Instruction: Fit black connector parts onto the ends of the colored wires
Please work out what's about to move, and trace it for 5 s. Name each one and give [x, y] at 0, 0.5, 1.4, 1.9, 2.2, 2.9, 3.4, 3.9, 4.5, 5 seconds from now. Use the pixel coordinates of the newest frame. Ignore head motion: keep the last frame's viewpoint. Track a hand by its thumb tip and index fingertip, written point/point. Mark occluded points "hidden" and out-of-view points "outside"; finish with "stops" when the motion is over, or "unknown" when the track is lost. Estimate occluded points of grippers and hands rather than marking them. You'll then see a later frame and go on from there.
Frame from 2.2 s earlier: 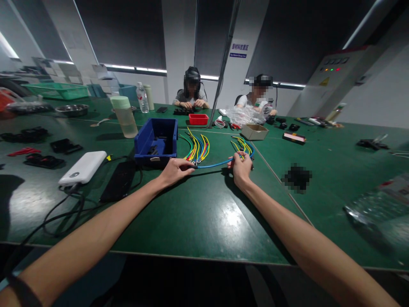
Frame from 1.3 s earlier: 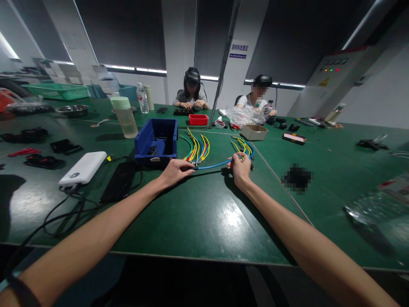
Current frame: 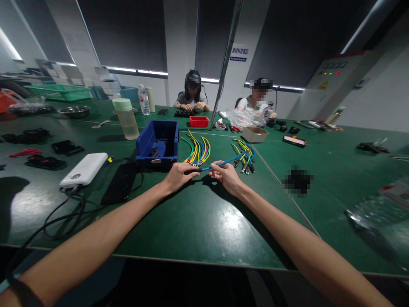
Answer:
left hand: [199, 174]/[200, 170] [201, 175]/[202, 168] [200, 176]/[203, 170] [197, 174]/[204, 168] [198, 174]/[203, 170] [197, 177]/[202, 176] [196, 177]/[199, 177] [195, 179]/[199, 179] [199, 178]/[198, 183] [198, 177]/[194, 183]

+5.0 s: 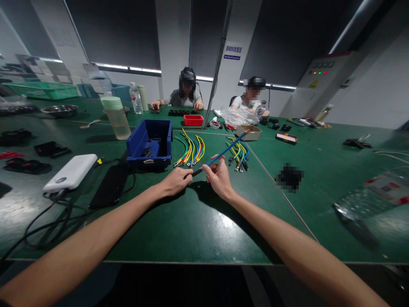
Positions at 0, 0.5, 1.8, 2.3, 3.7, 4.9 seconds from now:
blue wire: [220, 154] [223, 154] [221, 156] [226, 152] [243, 141] [238, 147]
left hand: [192, 176]/[188, 183] [193, 175]/[187, 183] [191, 175]/[187, 183] [193, 175]/[188, 183] [162, 152]/[158, 157] [164, 152]/[161, 155]
right hand: [204, 166]/[211, 160] [205, 166]/[212, 160] [206, 165]/[216, 154] [211, 162]/[221, 150] [240, 151]/[240, 148] [235, 157]/[238, 157]

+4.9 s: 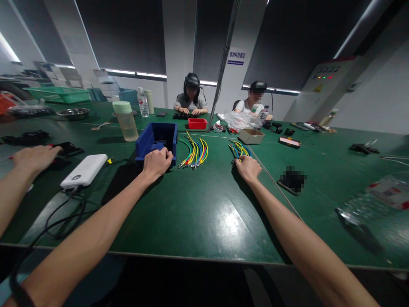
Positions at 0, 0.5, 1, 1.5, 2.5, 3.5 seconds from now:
black connector sleeve: hidden hidden [167, 146] [172, 151] [181, 156] [182, 158]
left hand: [170, 153]/[167, 156] [168, 153]/[168, 152] [169, 149]/[168, 146] [174, 151]/[170, 150] [181, 157]/[180, 157] [183, 160]/[183, 159]
right hand: [238, 160]/[240, 159] [237, 160]/[240, 159] [238, 160]/[240, 159] [238, 159]/[240, 159] [219, 159]/[219, 161] [204, 156]/[209, 157]

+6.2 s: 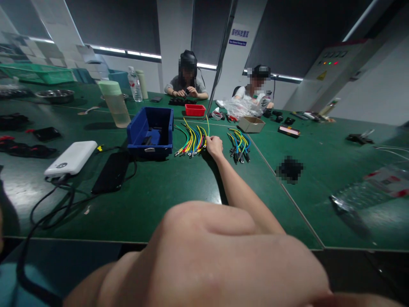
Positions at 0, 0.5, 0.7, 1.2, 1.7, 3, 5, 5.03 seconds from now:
yellow-green wire: [208, 130] [209, 129] [210, 128] [211, 128] [213, 128] [230, 142] hidden hidden
black connector sleeve: hidden hidden hidden [226, 170] [201, 160] [197, 153] stops
right hand: [207, 138]/[206, 143] [207, 137]/[206, 143] [208, 137]/[206, 143] [209, 137]/[207, 143] [213, 138]/[209, 144] [218, 150]/[219, 156] unknown

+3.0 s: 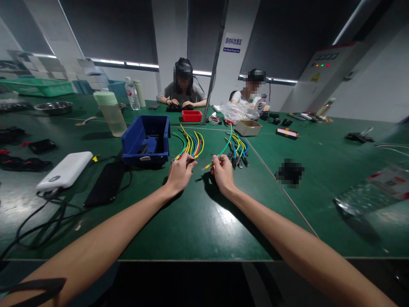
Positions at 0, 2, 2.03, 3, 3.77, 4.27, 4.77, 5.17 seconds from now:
yellow-green wire: [226, 148] hidden hidden [234, 151] [233, 152] stops

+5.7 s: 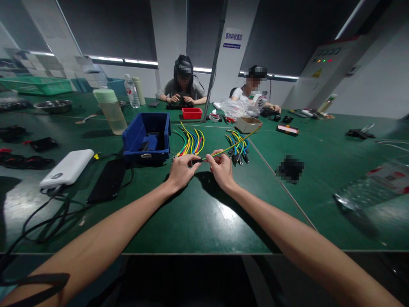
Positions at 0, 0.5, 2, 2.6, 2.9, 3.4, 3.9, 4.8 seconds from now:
yellow-green wire: [229, 148] [229, 148] [227, 149] [226, 149] [226, 148] [224, 146] [221, 141] [251, 125]
black connector sleeve: [197, 160] [197, 161] [199, 162] [200, 163] [202, 163] [203, 162] [203, 169] [225, 150]
left hand: [201, 164]/[202, 160] [201, 164]/[202, 161] [199, 166]/[202, 162] [199, 167]/[201, 166] [200, 167]/[202, 166] [202, 165]/[204, 167] [204, 168]/[203, 167] [190, 163]/[189, 155]
right hand: [209, 156]/[212, 157] [207, 156]/[211, 157] [207, 157]/[211, 157] [208, 157]/[211, 157] [208, 156]/[211, 157] [209, 155]/[211, 157] [204, 161]/[206, 156] [227, 146]/[228, 141]

